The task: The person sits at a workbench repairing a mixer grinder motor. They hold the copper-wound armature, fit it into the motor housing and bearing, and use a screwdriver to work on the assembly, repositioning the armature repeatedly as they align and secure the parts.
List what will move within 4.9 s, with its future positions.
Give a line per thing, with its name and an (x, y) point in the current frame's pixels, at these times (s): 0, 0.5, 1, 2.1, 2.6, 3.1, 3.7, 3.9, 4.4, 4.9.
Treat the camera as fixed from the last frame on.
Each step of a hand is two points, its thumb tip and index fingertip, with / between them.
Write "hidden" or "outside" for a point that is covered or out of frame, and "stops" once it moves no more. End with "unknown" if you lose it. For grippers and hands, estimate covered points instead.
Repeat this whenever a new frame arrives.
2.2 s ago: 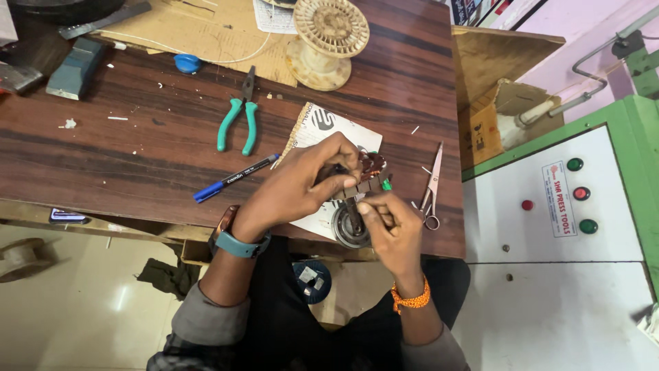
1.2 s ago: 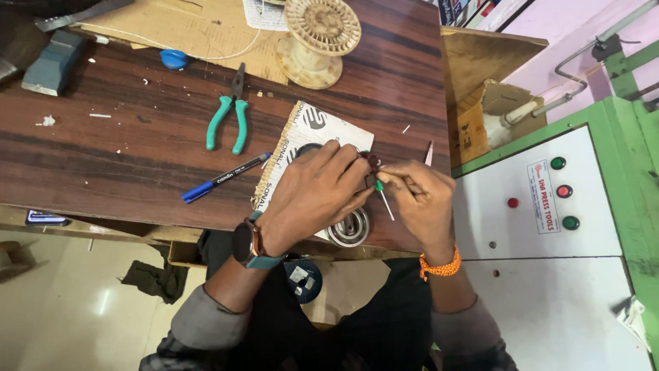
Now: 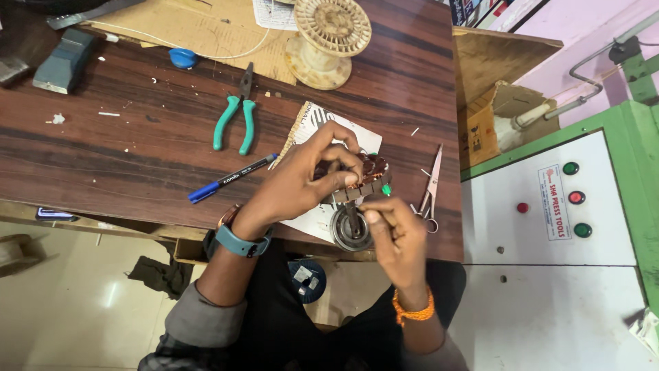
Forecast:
copper-wound armature with shaft: (356, 175) (357, 177) (355, 181) (335, 161) (332, 176) (345, 184) (348, 146) (352, 147) (344, 151) (343, 155)
steel ball bearing: (352, 228) (352, 228) (348, 230) (342, 221) (338, 205) stops
left hand: (356, 180)/(351, 150) (365, 204)/(369, 159) (353, 210)/(362, 153) (309, 171)/(289, 112) (308, 190)/(284, 113) (339, 194)/(366, 121) (330, 155)/(371, 87) (338, 152)/(380, 90) (326, 171)/(341, 117) (329, 184)/(335, 110)
right hand: (372, 212)/(366, 208) (371, 228)/(365, 226) (347, 241)/(364, 213) (337, 243)/(358, 201) (369, 226)/(381, 189) (369, 199)/(371, 173) (365, 159)/(366, 135) (364, 162)/(365, 134) (376, 163)/(380, 138) (386, 154)/(386, 147)

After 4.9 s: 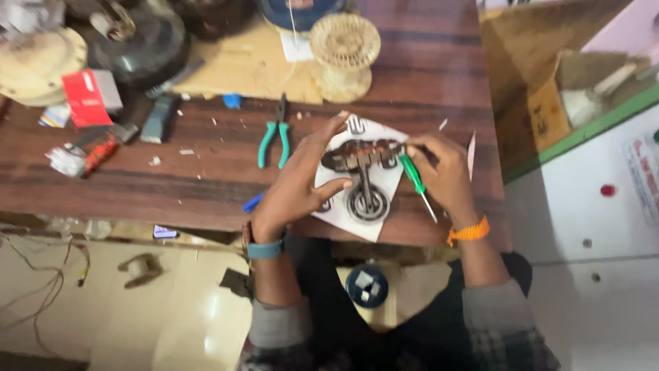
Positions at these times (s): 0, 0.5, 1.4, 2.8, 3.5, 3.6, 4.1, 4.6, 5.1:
left hand: (348, 182)/(341, 117) (317, 156)/(308, 133) (336, 155)/(332, 136) (358, 169)/(352, 134) (370, 173)/(366, 142) stops
right hand: (409, 148)/(409, 142) (417, 144)/(414, 137) (403, 159)/(404, 154) (399, 187)/(401, 174) (412, 187)/(406, 192) (422, 182)/(413, 185) (406, 139)/(402, 142) (418, 162)/(413, 153) (404, 181)/(392, 174)

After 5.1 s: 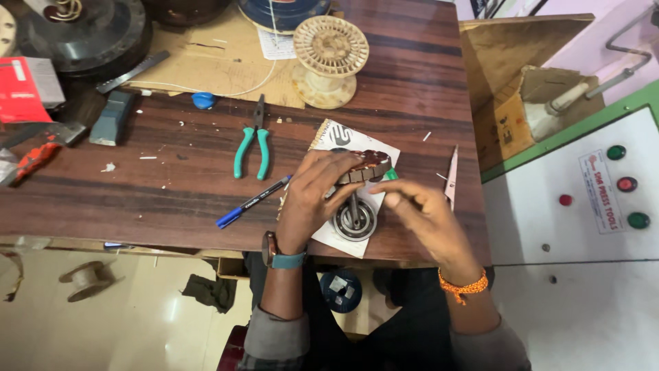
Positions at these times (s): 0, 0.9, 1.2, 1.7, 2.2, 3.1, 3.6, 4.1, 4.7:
left hand: (360, 186)/(356, 156) (360, 187)/(349, 145) (348, 166)/(319, 107) (340, 166)/(340, 144) (369, 189)/(363, 156) (342, 162)/(304, 105) (339, 168)/(324, 120) (335, 170)/(337, 163) (369, 186)/(362, 160)
right hand: (393, 199)/(379, 190) (371, 155)/(375, 149) (356, 153)/(364, 145) (359, 195)/(358, 190) (387, 206)/(382, 198) (352, 149)/(362, 141) (360, 187)/(363, 184) (353, 208)/(349, 202) (406, 184)/(401, 175)

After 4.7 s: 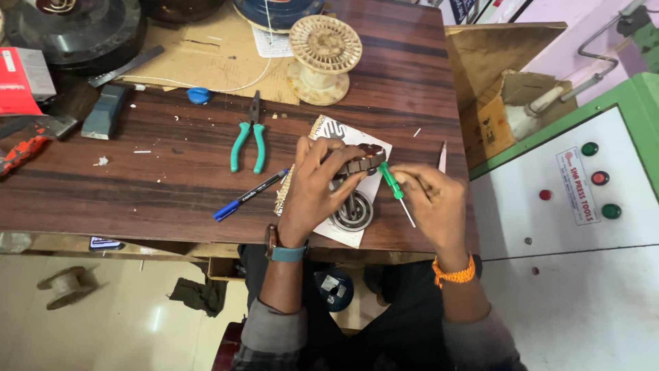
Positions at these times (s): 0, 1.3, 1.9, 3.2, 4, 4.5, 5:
left hand: (364, 177)/(358, 151) (340, 162)/(314, 114) (367, 175)/(362, 148) (366, 174)/(360, 148) (348, 160)/(315, 107) (346, 162)/(325, 118) (344, 163)/(318, 106)
right hand: (399, 175)/(395, 167) (356, 184)/(358, 181) (405, 186)/(400, 178) (412, 179)/(408, 173) (359, 135)/(356, 128) (353, 166)/(359, 158) (357, 169)/(359, 161)

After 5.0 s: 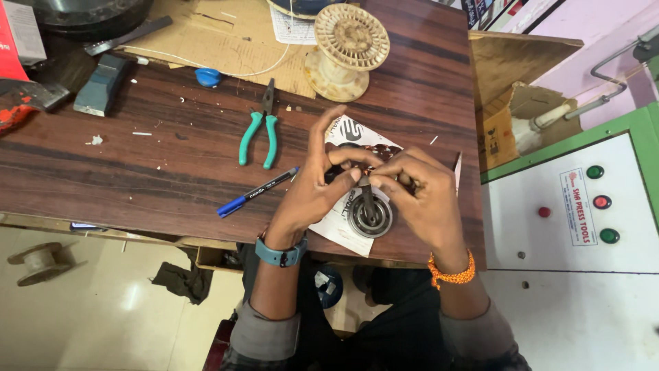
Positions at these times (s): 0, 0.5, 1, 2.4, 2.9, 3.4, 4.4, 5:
copper-wound armature with shaft: (366, 162) (369, 163) (368, 163) (363, 170) (367, 164) (363, 164) (351, 158) (356, 165)
white printed cardboard piece: (349, 183) (349, 183) (349, 183) (349, 183) (349, 183) (349, 183) (354, 185) (363, 193)
blue marker pen: (258, 192) (258, 192) (258, 192) (258, 192) (258, 192) (258, 192) (258, 192) (263, 234)
green-handled screwdriver: (419, 199) (419, 199) (419, 199) (419, 199) (419, 199) (419, 199) (437, 215) (425, 205)
left hand: (363, 172)/(341, 108) (368, 169)/(334, 106) (372, 177)/(372, 136) (365, 167)/(323, 101) (364, 170)/(357, 136) (353, 195)/(353, 145) (335, 178)/(313, 121) (305, 166)/(294, 122)
right hand: (374, 179)/(378, 170) (386, 195)/(385, 193) (381, 210)/(379, 206) (373, 151)/(387, 141) (373, 194)/(380, 190) (378, 211)/(380, 209) (376, 237)/(388, 202) (386, 237)/(391, 213)

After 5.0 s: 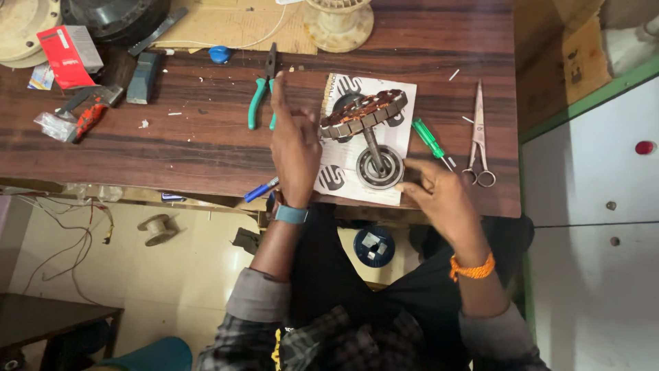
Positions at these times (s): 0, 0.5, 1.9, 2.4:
white printed cardboard piece: (364, 139) (364, 139) (363, 125) (363, 125)
blue marker pen: (270, 185) (282, 145) (217, 106) (217, 106)
teal-handled pliers: (267, 86) (268, 85) (235, 50) (235, 50)
left hand: (308, 120)/(279, 76) (280, 127)/(271, 103) (369, 131)/(362, 99) (369, 130)/(363, 104)
right hand: (400, 184)/(407, 159) (396, 187)/(407, 164) (372, 160)/(370, 147) (421, 134)/(404, 143)

